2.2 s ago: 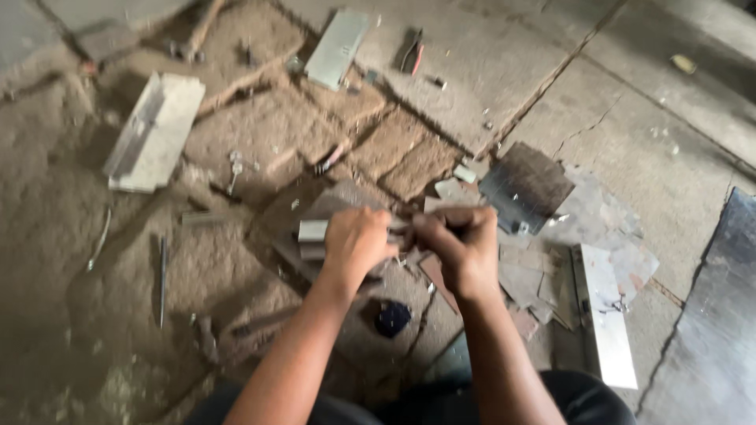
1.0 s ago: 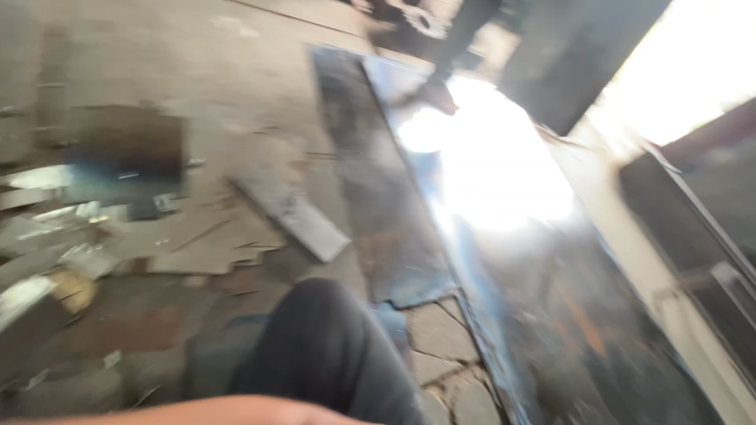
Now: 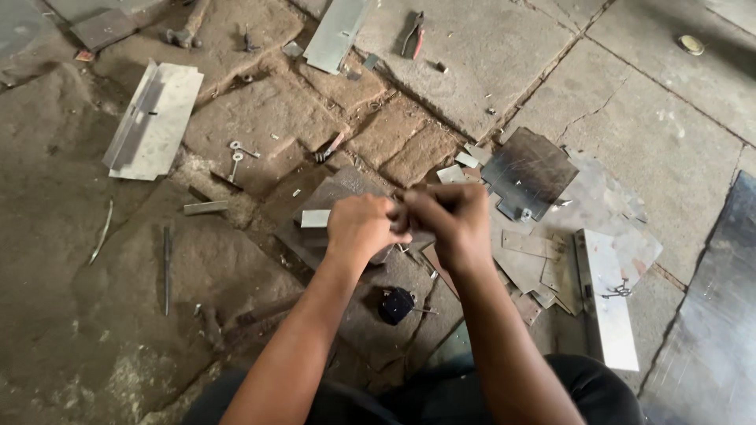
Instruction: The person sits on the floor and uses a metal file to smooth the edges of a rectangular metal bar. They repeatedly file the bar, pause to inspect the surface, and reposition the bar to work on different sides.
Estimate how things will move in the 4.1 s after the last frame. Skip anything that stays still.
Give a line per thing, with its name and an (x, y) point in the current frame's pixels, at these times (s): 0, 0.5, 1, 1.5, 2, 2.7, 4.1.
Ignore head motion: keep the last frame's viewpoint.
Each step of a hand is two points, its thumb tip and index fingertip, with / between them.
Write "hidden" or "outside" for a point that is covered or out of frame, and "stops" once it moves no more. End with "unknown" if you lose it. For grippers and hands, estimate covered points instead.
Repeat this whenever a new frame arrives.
right hand: (417, 197)/(408, 214) (404, 198)/(402, 218) (400, 197)/(397, 217) (398, 203)/(393, 219) (396, 210)/(392, 223) (404, 205)/(399, 220) (404, 204)/(398, 224)

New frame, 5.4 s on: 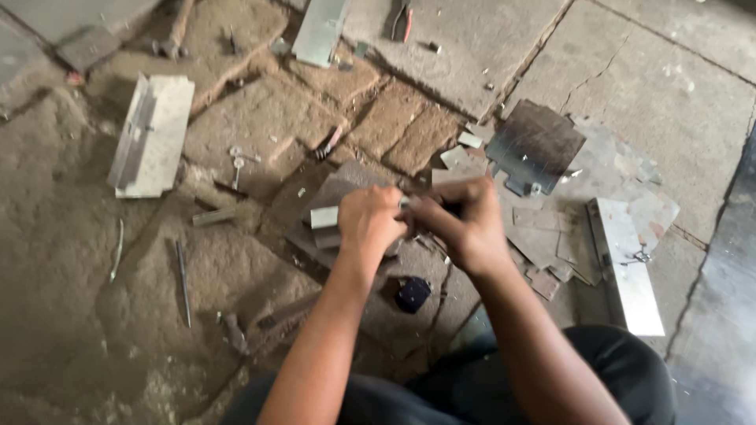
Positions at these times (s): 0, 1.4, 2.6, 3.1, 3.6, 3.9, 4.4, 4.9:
metal file with handle: (425, 205) (419, 195) (423, 200) (415, 209) (431, 205) (431, 208) (417, 192) (410, 200)
right hand: (410, 197)/(406, 214) (405, 192)/(404, 212) (409, 202)/(404, 219) (405, 211)/(399, 222) (423, 197)/(418, 215) (428, 194)/(423, 212) (411, 190)/(408, 209) (402, 208)/(403, 227)

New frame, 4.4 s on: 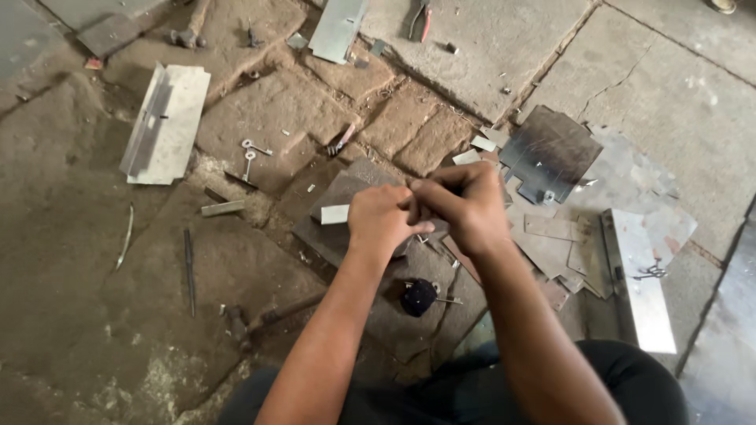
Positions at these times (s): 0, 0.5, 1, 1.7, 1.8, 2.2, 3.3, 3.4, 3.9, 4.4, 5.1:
rectangular metal channel bar: (412, 208) (414, 207) (396, 195) (348, 203) (361, 202) (367, 233) (433, 289) (429, 292) (428, 296) (431, 294) (435, 303)
metal file with handle: (430, 191) (422, 199) (502, 345) stops
small black lock: (417, 296) (417, 296) (417, 296) (424, 299) (425, 298) (485, 272) (433, 271) (429, 277) (430, 286) (429, 283) (438, 294)
left hand: (431, 229)/(406, 216) (423, 228)/(400, 212) (422, 218)/(373, 205) (350, 228)/(326, 243) (355, 231)/(331, 246) (359, 264)/(342, 250) (409, 287)/(425, 267) (407, 292)/(419, 278) (404, 293)/(407, 286) (409, 295)/(407, 289) (409, 304)/(408, 294)
right hand: (424, 189)/(419, 208) (414, 207)/(413, 226) (455, 318)/(461, 311) (426, 315)/(404, 282) (425, 313)/(413, 273) (502, 280)/(464, 254) (438, 280)/(434, 271) (440, 281)/(433, 268) (446, 320)/(425, 284) (450, 311)/(432, 285) (460, 323)/(437, 293)

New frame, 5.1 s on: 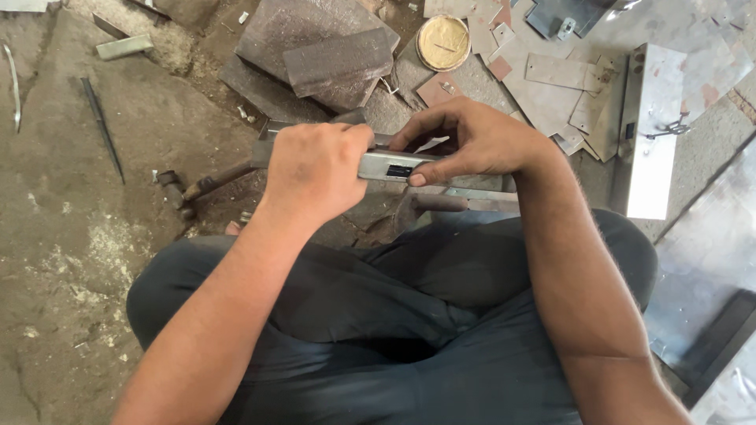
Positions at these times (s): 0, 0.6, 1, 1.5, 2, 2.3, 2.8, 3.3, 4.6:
rectangular metal channel bar: (390, 162) (387, 167) (398, 149) (394, 192) (403, 155) (412, 167) (328, 40) outside (359, 30)
metal file with handle: (472, 203) (472, 203) (472, 203) (472, 203) (472, 203) (472, 203) (472, 203) (472, 203) outside
small black lock: (396, 151) (393, 153) (415, 144) (401, 191) (416, 145) (418, 150) (628, 83) (481, 161) (463, 152)
left hand: (358, 164)/(357, 152) (360, 167)/(371, 148) (374, 148)/(389, 145) (359, 197)/(372, 175) (372, 150)/(388, 145) (371, 164)/(386, 145) (324, 88)/(292, 38) (285, 69)/(264, 28) (354, 60)/(332, 34)
right hand: (418, 185)/(394, 149) (415, 190)/(395, 156) (434, 196)/(415, 115) (427, 226)/(397, 180) (432, 200)/(416, 122) (433, 172)/(422, 130) (613, 63)/(619, 58) (456, 157)/(460, 147) outside

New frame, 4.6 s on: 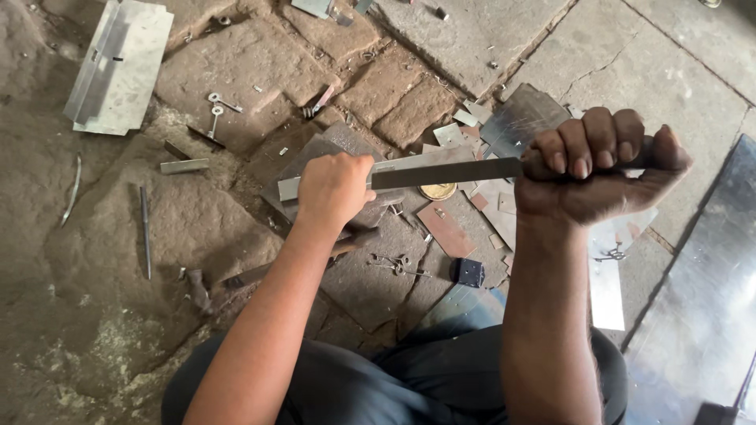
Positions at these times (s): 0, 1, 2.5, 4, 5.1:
metal file with handle: (508, 168) (427, 155) (416, 157) (444, 171) (438, 170)
left hand: (374, 196)/(360, 177) (391, 195)/(361, 179) (395, 199)/(363, 178) stops
right hand: (672, 145)/(618, 176) (466, 127)/(463, 101) (395, 148)/(401, 149) (401, 152)/(406, 155) (398, 158)/(403, 160)

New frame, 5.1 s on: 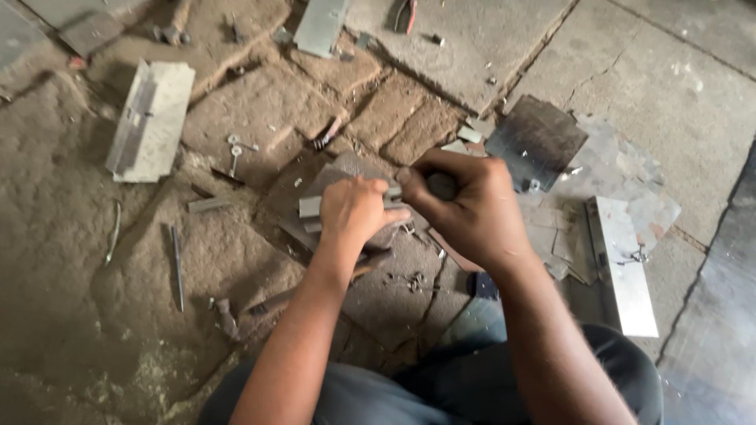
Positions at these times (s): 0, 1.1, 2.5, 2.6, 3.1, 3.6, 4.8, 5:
metal file with handle: (433, 187) (414, 189) (414, 180) (422, 196) (429, 183) (420, 183) (428, 183) (418, 182)
left hand: (407, 220)/(374, 206) (397, 209)/(377, 197) (410, 218)/(379, 201) (409, 218)/(374, 199) (409, 220)/(383, 202) (409, 218)/(373, 199) (411, 217)/(383, 194) (412, 216)/(386, 193)
right hand: (398, 178)/(404, 180) (391, 182)/(400, 179) (376, 176)/(399, 183) (376, 176)/(401, 181) (392, 175)/(407, 182) (394, 185)/(408, 185) (395, 178)/(406, 184) (398, 175)/(408, 181)

